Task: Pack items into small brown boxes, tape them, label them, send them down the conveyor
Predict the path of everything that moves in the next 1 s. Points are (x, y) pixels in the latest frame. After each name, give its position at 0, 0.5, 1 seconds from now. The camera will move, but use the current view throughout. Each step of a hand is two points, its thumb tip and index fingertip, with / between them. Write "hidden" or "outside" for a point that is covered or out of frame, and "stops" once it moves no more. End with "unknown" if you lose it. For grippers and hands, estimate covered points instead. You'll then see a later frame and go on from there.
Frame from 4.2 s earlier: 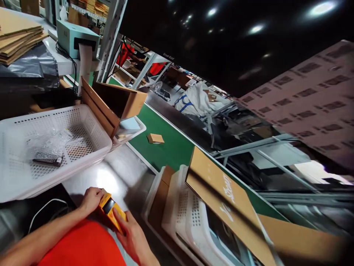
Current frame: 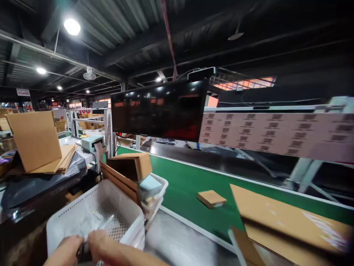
clear bubble wrap: (93, 231) (103, 233) outside
slim black product packs: (84, 252) (161, 251) outside
right hand: (92, 265)/(90, 254) outside/(150, 250) outside

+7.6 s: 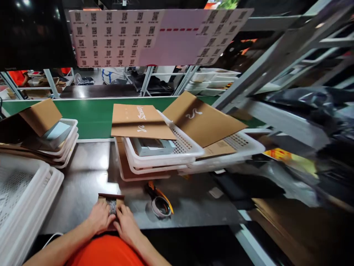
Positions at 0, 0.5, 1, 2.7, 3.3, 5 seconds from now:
small brown cardboard box: (111, 207) (114, 209) (109, 212) (108, 220) (102, 222) (105, 227)
yellow tape dispenser: (160, 202) (160, 202) (160, 202) (114, 210) (109, 215) (100, 215)
left hand: (112, 212)/(109, 211) (108, 208)/(113, 200) (108, 219)/(110, 202) (100, 217)/(105, 204) (93, 209)/(102, 215) (93, 211)/(94, 210)
right hand: (116, 223)/(113, 211) (118, 211)/(120, 196) (110, 225)/(110, 200) (129, 220)/(118, 202) (127, 226)/(113, 211) (122, 222)/(107, 211)

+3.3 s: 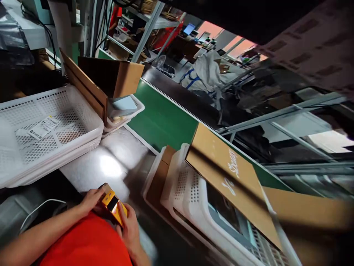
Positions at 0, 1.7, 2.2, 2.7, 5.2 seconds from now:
small brown cardboard box: (103, 202) (100, 204) (100, 200) (114, 212) (122, 182)
yellow tape dispenser: (114, 207) (111, 202) (113, 204) (128, 232) hidden
left hand: (104, 187)/(106, 197) (100, 185)/(100, 184) (111, 182)/(105, 183) (110, 224)/(124, 204) (44, 133)/(44, 136)
right hand: (120, 226)/(116, 203) (119, 221)/(112, 199) (118, 225)/(115, 203) (131, 254)/(126, 228) (113, 187)/(113, 178)

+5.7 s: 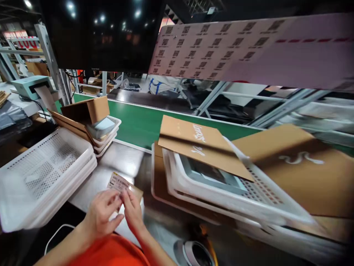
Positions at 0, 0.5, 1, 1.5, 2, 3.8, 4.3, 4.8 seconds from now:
white shipping label: (118, 186) (124, 220) (124, 211) (120, 213) (122, 212) (130, 194) stops
left hand: (118, 209)/(121, 200) (123, 199)/(122, 199) (126, 202)/(126, 205) unknown
right hand: (120, 191)/(112, 186) (124, 203)/(122, 202) (128, 203)/(123, 201) (122, 201)/(119, 200) (125, 199)/(121, 200) (135, 191)/(135, 180) (132, 189)/(135, 182) (124, 197)/(128, 182)

